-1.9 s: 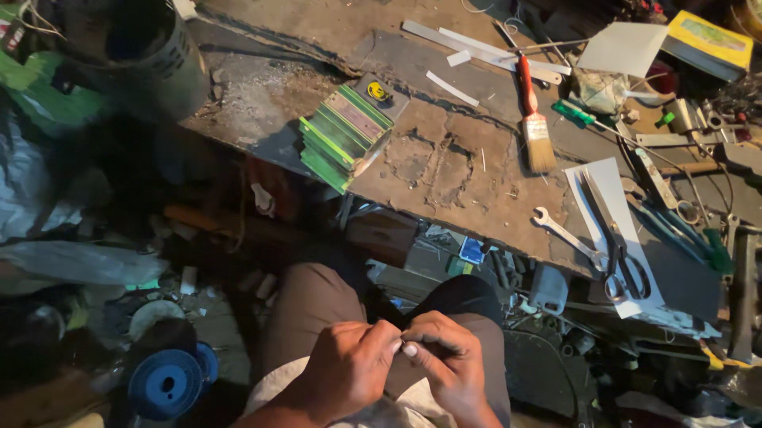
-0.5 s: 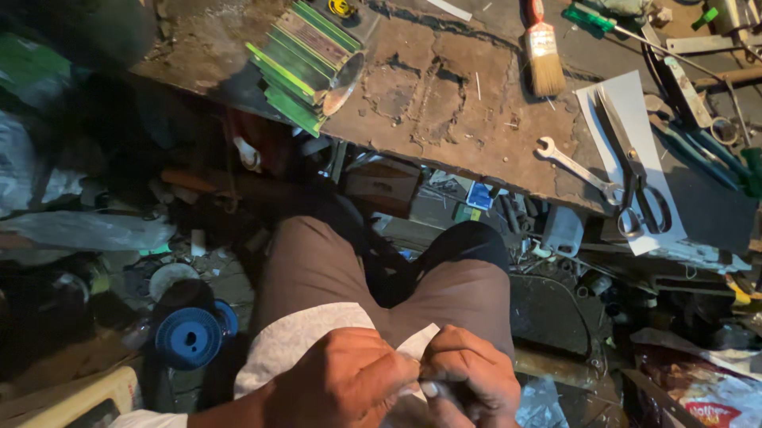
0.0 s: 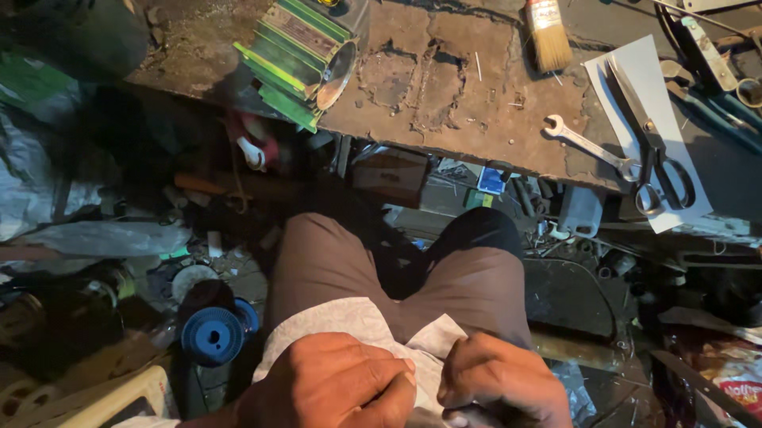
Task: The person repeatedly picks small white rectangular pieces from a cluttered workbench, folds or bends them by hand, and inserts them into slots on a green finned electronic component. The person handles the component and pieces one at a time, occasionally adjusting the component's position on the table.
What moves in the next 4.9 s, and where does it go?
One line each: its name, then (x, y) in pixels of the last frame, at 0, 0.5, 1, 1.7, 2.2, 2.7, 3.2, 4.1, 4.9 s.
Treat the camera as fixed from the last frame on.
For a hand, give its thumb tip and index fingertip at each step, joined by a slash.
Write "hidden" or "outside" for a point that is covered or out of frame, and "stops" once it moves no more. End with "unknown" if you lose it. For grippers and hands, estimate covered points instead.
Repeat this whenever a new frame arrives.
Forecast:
small white folded paper piece: (422, 375) (420, 371) (399, 356) (369, 336) (376, 335) (382, 329) (402, 325) (399, 327) (419, 337)
left hand: (400, 389)/(399, 379) (403, 393)/(398, 368) (392, 359)/(371, 358) (338, 348)/(341, 326) (356, 347)/(361, 329) (373, 334)/(367, 327) (386, 332)/(384, 324) (391, 333)/(389, 324) (405, 343)/(412, 330)
right hand: (442, 415)/(448, 397) (430, 397)/(431, 361) (418, 356)/(421, 334) (377, 346)/(394, 327) (376, 340)/(391, 327) (385, 337)/(400, 325) (420, 327)/(424, 320) (417, 341)/(415, 320) (424, 342)/(429, 330)

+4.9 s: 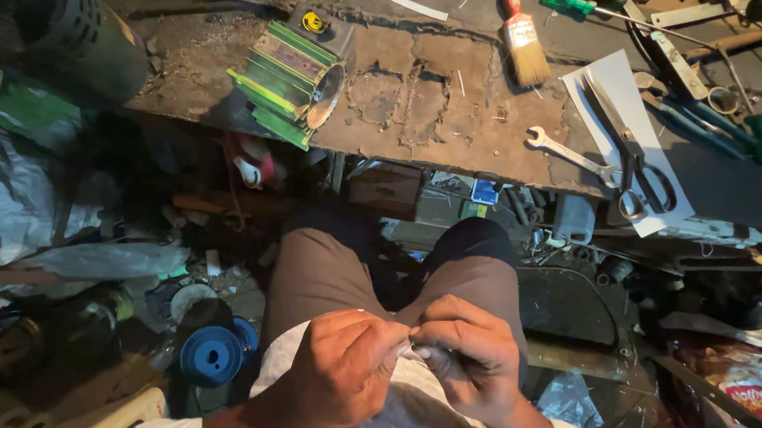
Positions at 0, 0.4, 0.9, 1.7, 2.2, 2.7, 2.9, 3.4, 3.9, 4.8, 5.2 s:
small white folded paper piece: (408, 345) (419, 365) (422, 364) (426, 386) (417, 377) (422, 364) (430, 366) (425, 369) (441, 348) (506, 184) (523, 140)
left hand: (395, 352)/(400, 338) (387, 384)/(408, 359) (415, 390)/(410, 348) (396, 395)/(398, 375) (389, 390)/(404, 372) (389, 383)/(402, 362) (390, 386)/(405, 363) (415, 380)/(417, 361) (432, 349)/(425, 342) (534, 150)/(530, 152) (516, 173)/(526, 145)
right hand: (414, 350)/(418, 338) (426, 372)/(428, 362) (423, 372)/(437, 358) (438, 401)/(445, 382) (414, 376)/(426, 367) (431, 381)/(443, 358) (436, 382)/(446, 367) (431, 375)/(444, 356) (444, 355)/(460, 342) (569, 148)/(570, 139) (571, 139)/(576, 131)

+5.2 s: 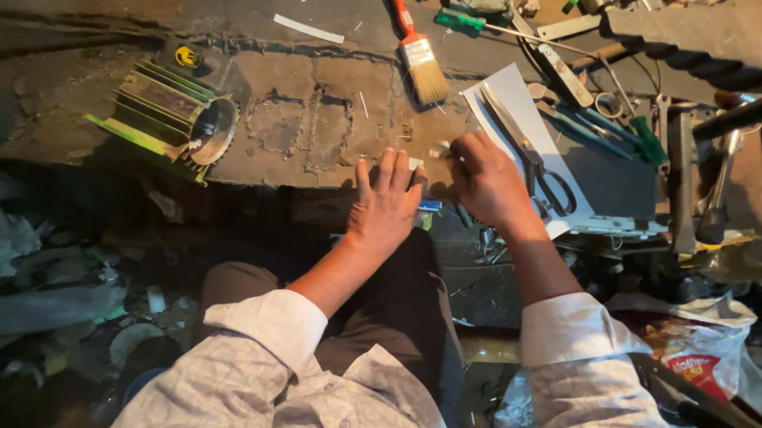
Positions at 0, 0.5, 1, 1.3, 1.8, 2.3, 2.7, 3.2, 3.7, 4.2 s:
small white folded paper piece: (414, 164) (405, 159) (401, 163) (403, 160) (401, 161) (408, 164) (413, 166) (420, 168) (417, 159) (403, 154)
silver wrench: (474, 166) (457, 171) (442, 175) (441, 172) (443, 175) (469, 157) (477, 155) (476, 154) (474, 154) (469, 158)
left hand: (411, 196)/(418, 168) (407, 199)/(412, 165) (399, 206)/(404, 164) (400, 203)/(405, 164) (403, 198)/(407, 165) (424, 161)/(423, 162) (427, 153)/(418, 144) (416, 168)/(416, 155) (417, 190)/(415, 169) (425, 208)/(421, 171)
right hand: (450, 163)/(454, 154) (422, 159)/(438, 157) (418, 163)/(431, 161) (419, 168)/(433, 166) (423, 167)/(436, 164) (437, 142)/(450, 150) (444, 140)/(455, 151) (442, 141)/(455, 153) (441, 142)/(454, 154) (435, 150)/(450, 151)

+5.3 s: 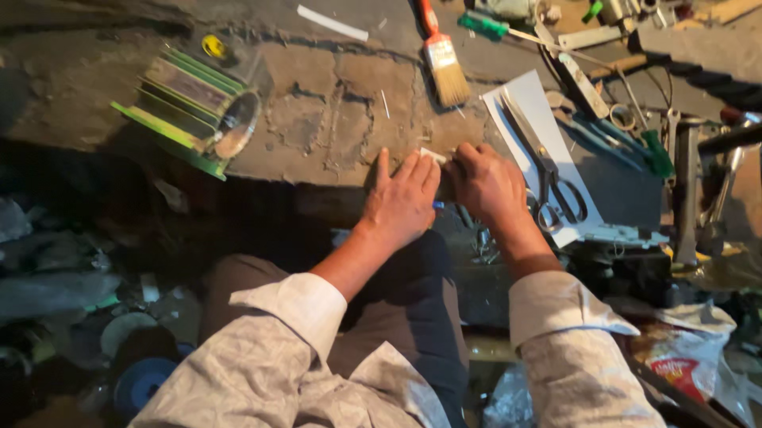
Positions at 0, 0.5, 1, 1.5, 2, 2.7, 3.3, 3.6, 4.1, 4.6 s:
small white folded paper piece: (429, 155) (430, 154) (407, 183) (383, 214) (357, 246) (280, 271) (238, 178) (218, 126) hidden hidden
green finned motor housing: (196, 108) (196, 108) (196, 108) (196, 108) (196, 108) (196, 108) (202, 111) (210, 109) stops
silver wrench: (469, 174) (467, 170) (476, 160) (492, 150) stops
left hand: (430, 211)/(434, 163) (433, 207)/(435, 161) (446, 161)/(445, 159) (456, 151)/(456, 146) (350, 245)/(348, 244) (277, 263)/(277, 260) (202, 56)/(169, 15) (209, 51)/(180, 13) (207, 53)/(178, 19) (207, 56)/(176, 18)
right hand: (447, 165)/(462, 164) (446, 164)/(460, 164) (457, 153)/(472, 149) (479, 152)/(495, 140) (367, 251)/(363, 246) (286, 286)/(278, 263) (249, 191)/(248, 178) (224, 135)/(228, 124) (214, 134)/(217, 128) (214, 134)/(226, 118)

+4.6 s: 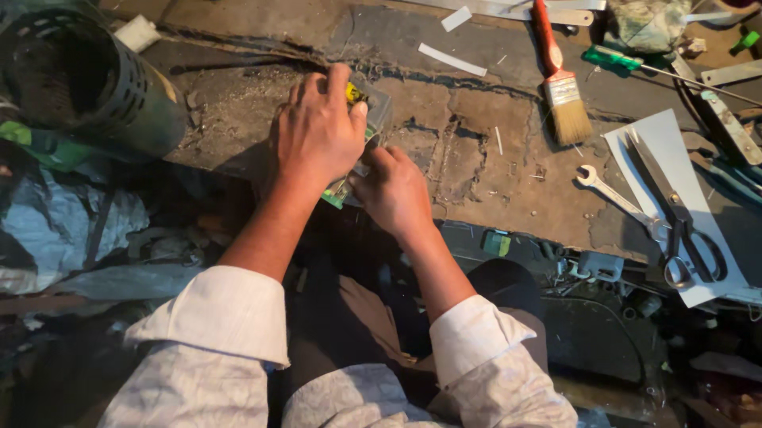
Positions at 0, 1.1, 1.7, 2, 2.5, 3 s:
green finned motor housing: (342, 145) (339, 147) (335, 150) (326, 148) (311, 148) (323, 149)
left hand: (362, 109)/(343, 76) (366, 106)/(348, 71) (369, 108)/(352, 74) (362, 109)/(343, 76) (346, 94)/(334, 128) (355, 88)/(332, 124)
right hand: (354, 179)/(366, 164) (363, 171)/(376, 163) (364, 166)/(384, 153) (368, 168)/(387, 154) (378, 161)/(391, 150) (368, 159)/(384, 149)

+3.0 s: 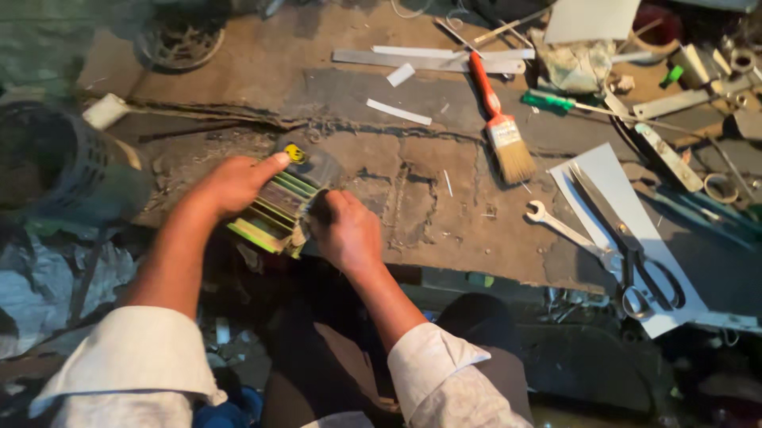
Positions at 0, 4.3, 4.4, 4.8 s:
green finned motor housing: (281, 204) (281, 148) (282, 150) (285, 161)
left hand: (290, 154)/(278, 185) (316, 141)/(297, 105) (316, 143)/(298, 107) (318, 150)/(301, 113)

